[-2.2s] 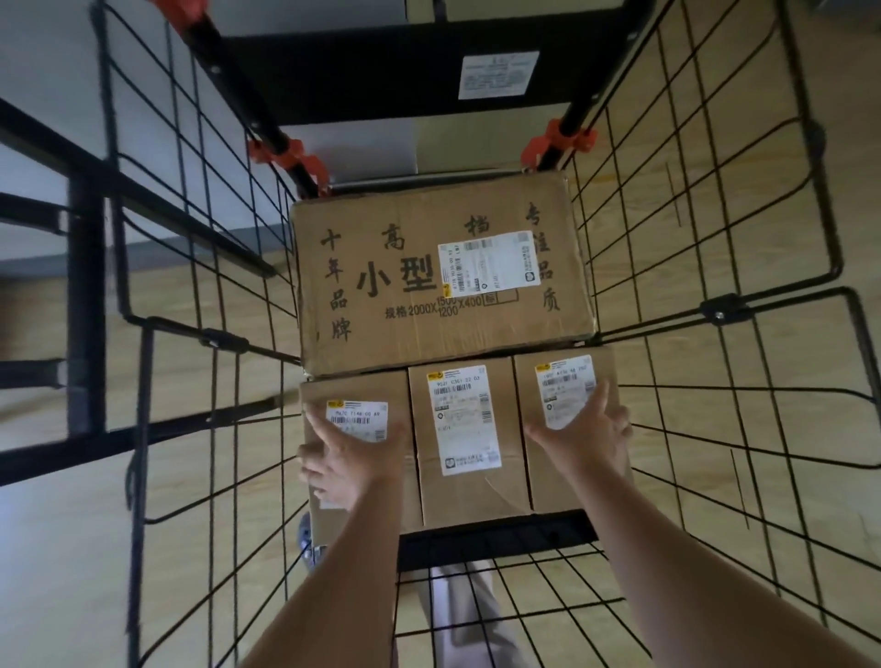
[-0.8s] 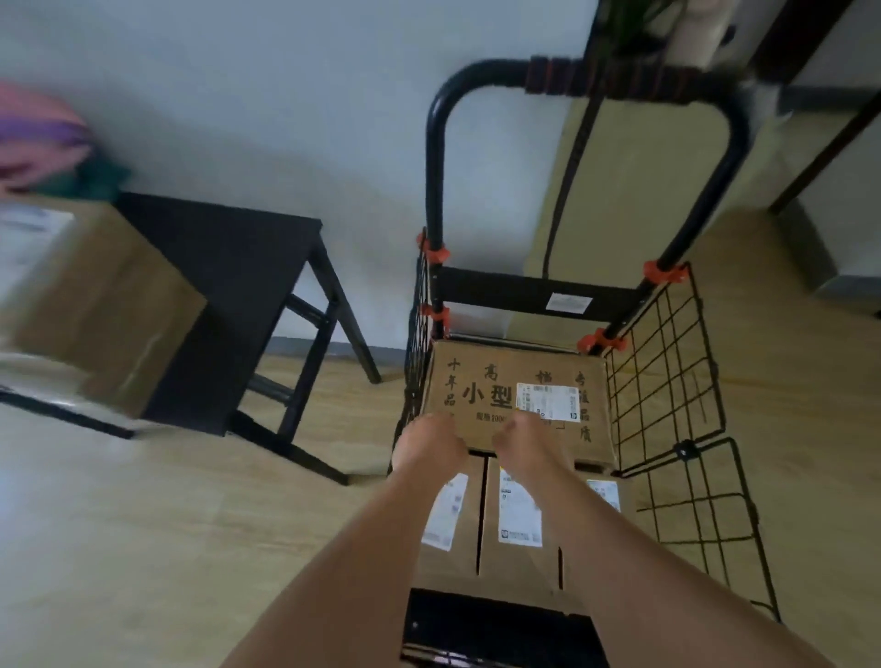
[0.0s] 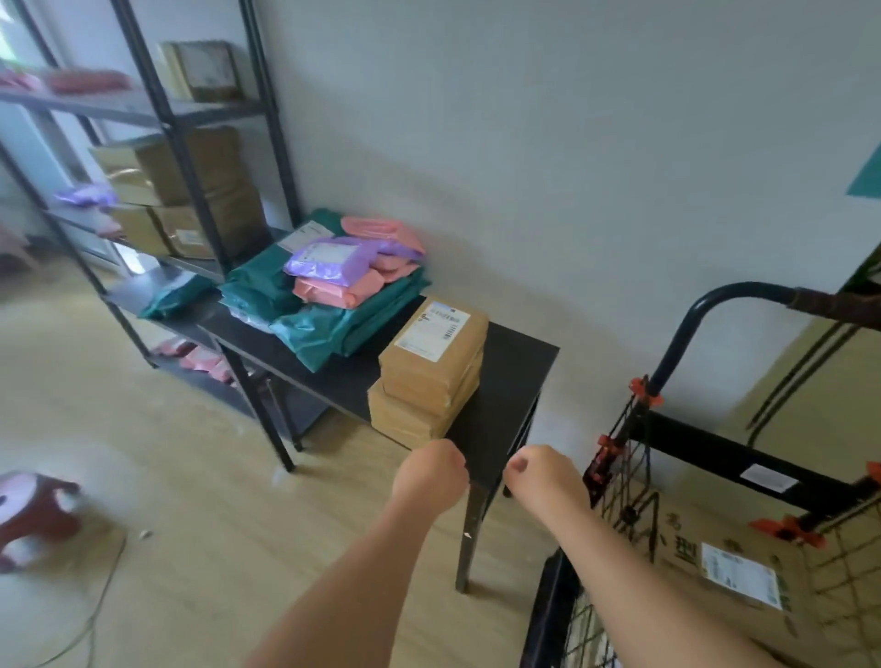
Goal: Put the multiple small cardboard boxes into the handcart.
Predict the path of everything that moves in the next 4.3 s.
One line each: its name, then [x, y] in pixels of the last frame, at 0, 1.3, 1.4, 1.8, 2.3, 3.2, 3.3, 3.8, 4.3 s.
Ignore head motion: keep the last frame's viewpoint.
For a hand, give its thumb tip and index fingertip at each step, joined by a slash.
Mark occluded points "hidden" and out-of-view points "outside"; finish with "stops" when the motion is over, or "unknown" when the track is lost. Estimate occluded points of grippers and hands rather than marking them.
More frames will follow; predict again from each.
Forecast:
small cardboard box with blue-marked label: [434, 347] [435, 354] [436, 356] [435, 359] [460, 361] [711, 531] [751, 560] [812, 595] [767, 547]
left hand: [456, 463]/[460, 465] [418, 305]/[405, 335] [421, 308]/[413, 339] [424, 320]/[419, 346] [450, 320]/[452, 340] [686, 466]/[685, 494] [715, 491]/[716, 519] [788, 535]/[764, 548] [760, 521]/[729, 527]
right hand: [513, 465]/[507, 476] [461, 328]/[485, 354] [457, 331]/[474, 362] [456, 334]/[454, 361] [487, 345]/[476, 365] [782, 548]/[741, 562] [829, 583]/[782, 596] [880, 629]/[869, 655] [823, 572]/[810, 567]

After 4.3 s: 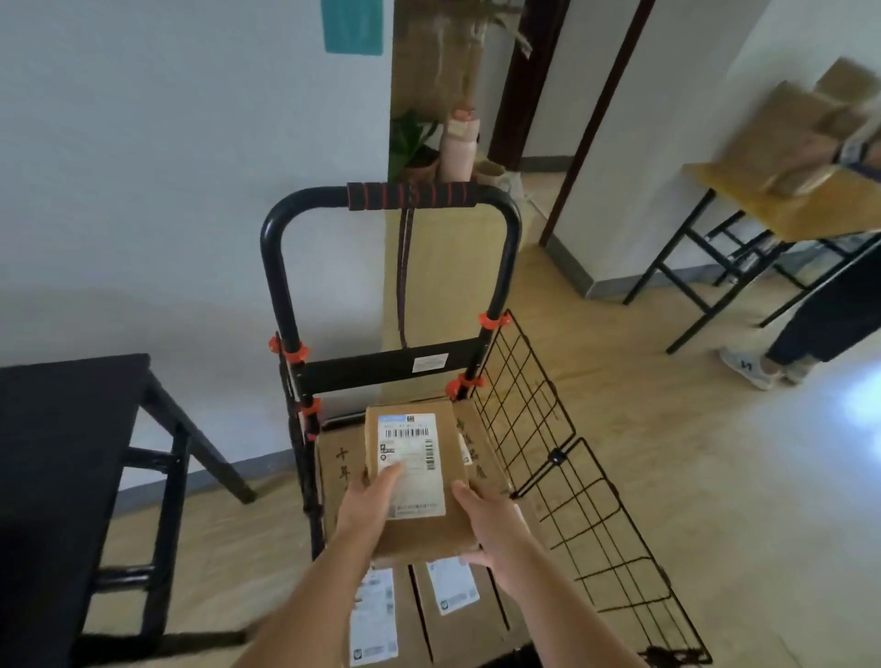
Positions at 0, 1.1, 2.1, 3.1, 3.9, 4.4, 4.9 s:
small cardboard box with blue-marked label: [416, 479] [358, 475] stops
left hand: [401, 460]/[389, 472] [346, 474]/[337, 468] [352, 464]/[356, 453] outside outside outside outside
right hand: [453, 483]/[445, 484] [390, 479]/[379, 471] [387, 450]/[391, 468] outside outside outside outside

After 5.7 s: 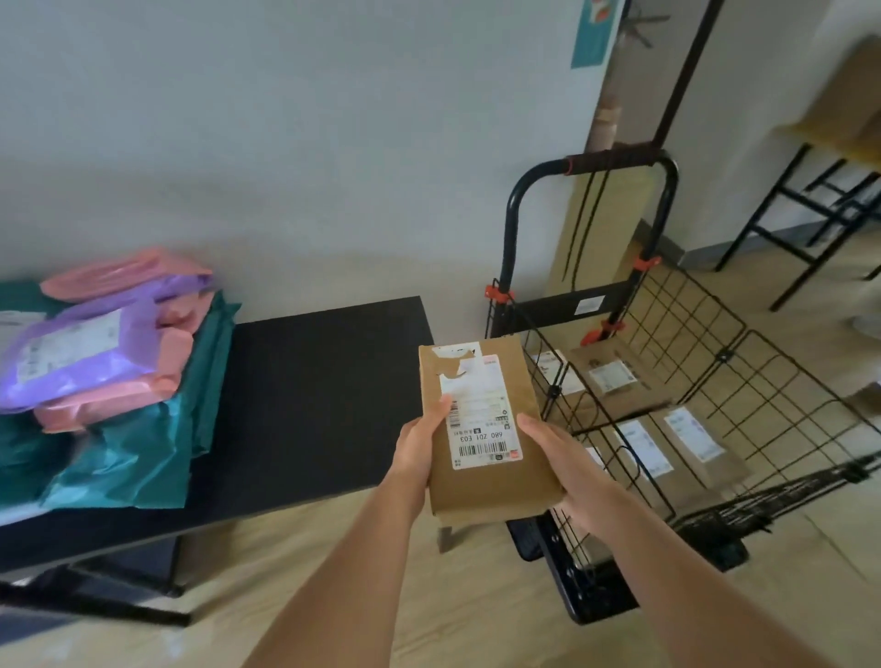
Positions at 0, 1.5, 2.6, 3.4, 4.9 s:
small cardboard box with torn label: [485, 427] [729, 333] [612, 356] [610, 361] [614, 365]
left hand: [450, 401]/[460, 414] [702, 314]/[687, 339] [586, 375]/[556, 357] [598, 378]/[562, 363] [616, 430]/[609, 423]
right hand: [514, 418]/[510, 428] [771, 339]/[762, 356] [622, 357]/[617, 366] [625, 372]/[625, 372] [641, 391]/[646, 400]

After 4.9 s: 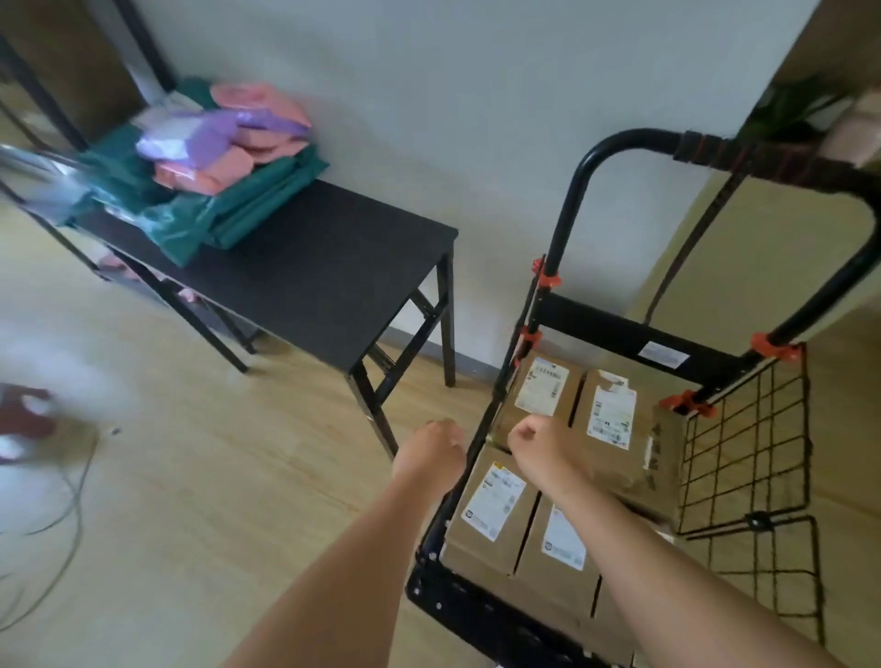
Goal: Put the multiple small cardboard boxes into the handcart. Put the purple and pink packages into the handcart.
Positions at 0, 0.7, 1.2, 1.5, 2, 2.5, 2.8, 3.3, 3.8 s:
purple package with white label: [186, 139] [186, 139] [186, 139] [186, 139] [186, 139] [186, 139] [189, 139] [211, 151] [204, 140]
left hand: [450, 442]/[462, 436] [175, 500]/[200, 488] [82, 430]/[103, 412] [80, 330]/[103, 327] [112, 232]/[131, 238] [130, 148]/[149, 144] [148, 122]/[160, 115] [179, 129]/[178, 120] [170, 109]/[169, 101]
right hand: [513, 433]/[507, 444] [242, 482]/[234, 496] [154, 418]/[150, 428] [149, 323]/[141, 334] [174, 229]/[167, 237] [188, 151]/[180, 161] [194, 114]/[193, 119] [200, 133]/[228, 143] [185, 110]/[217, 136]

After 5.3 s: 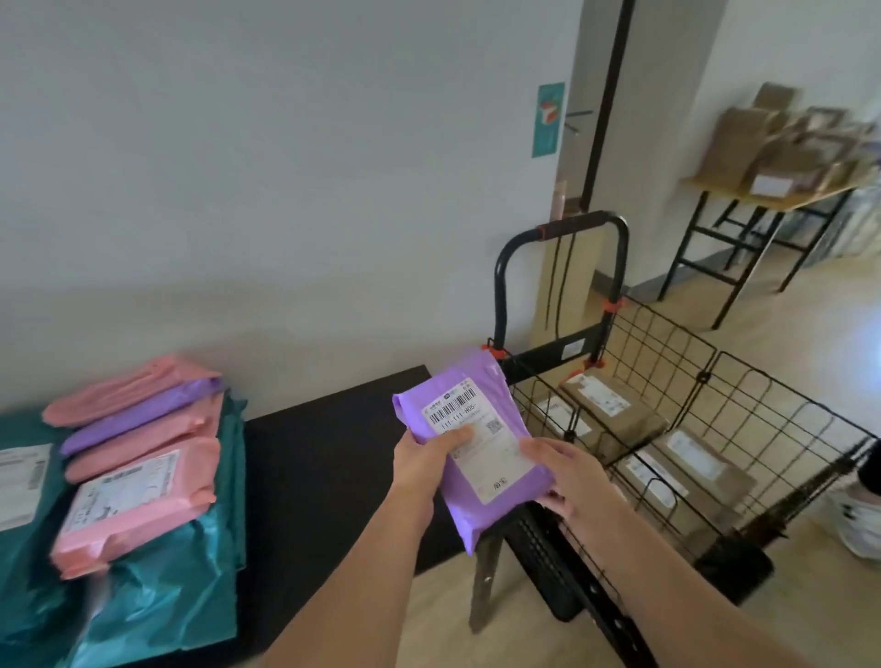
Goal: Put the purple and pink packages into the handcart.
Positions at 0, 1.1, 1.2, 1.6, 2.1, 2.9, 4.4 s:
purple package with white label: [472, 443] [771, 449] [765, 435] [698, 438] [636, 493] [626, 488] [611, 489]
left hand: [473, 437]/[452, 423] [780, 446]/[747, 432] [773, 430]/[747, 417] [692, 430]/[671, 432] [635, 492]/[606, 499] [623, 487]/[598, 496] outside
right hand: [518, 448]/[526, 444] [788, 468]/[787, 457] [785, 450]/[782, 443] [731, 442]/[738, 445] [654, 484]/[659, 493] [639, 480]/[653, 487] [593, 627]/[599, 628]

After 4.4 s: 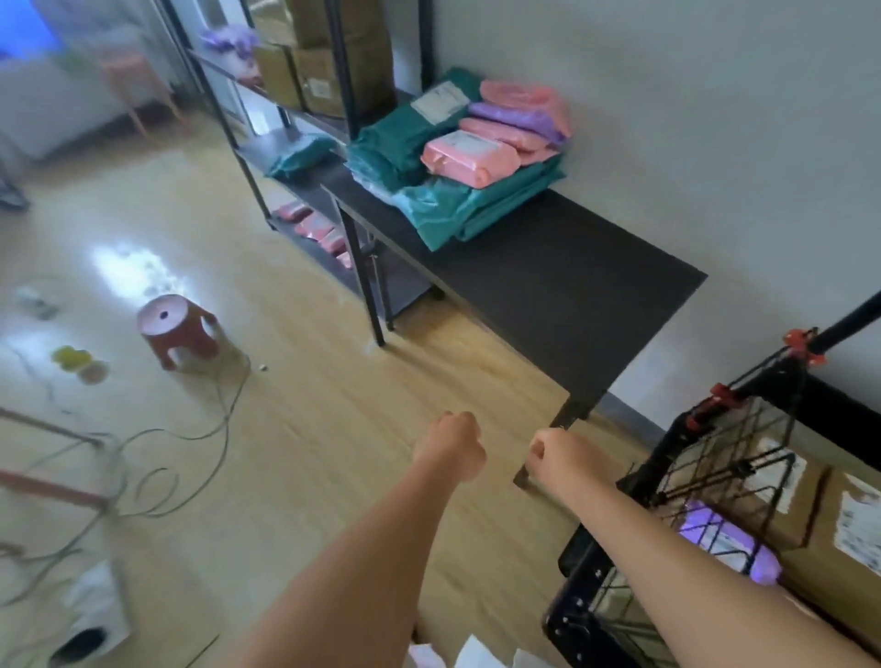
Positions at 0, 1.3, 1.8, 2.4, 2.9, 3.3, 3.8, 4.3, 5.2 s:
pink package with white label: [471, 156] [471, 156] [471, 156] [483, 180] [485, 189] [497, 203] [587, 290] [684, 387] outside
left hand: [467, 449]/[474, 428] [385, 212]/[393, 212] [430, 137]/[438, 130] [461, 149]/[468, 138] [474, 144]/[473, 147] [488, 144]/[485, 153] [572, 220]/[564, 223] [692, 370]/[671, 356] outside
right hand: [531, 450]/[534, 460] [436, 171]/[436, 187] [492, 136]/[499, 139] [495, 158]/[522, 176] [501, 162]/[519, 190] [516, 179]/[533, 208] [609, 278]/[614, 310] [685, 404]/[683, 433] outside

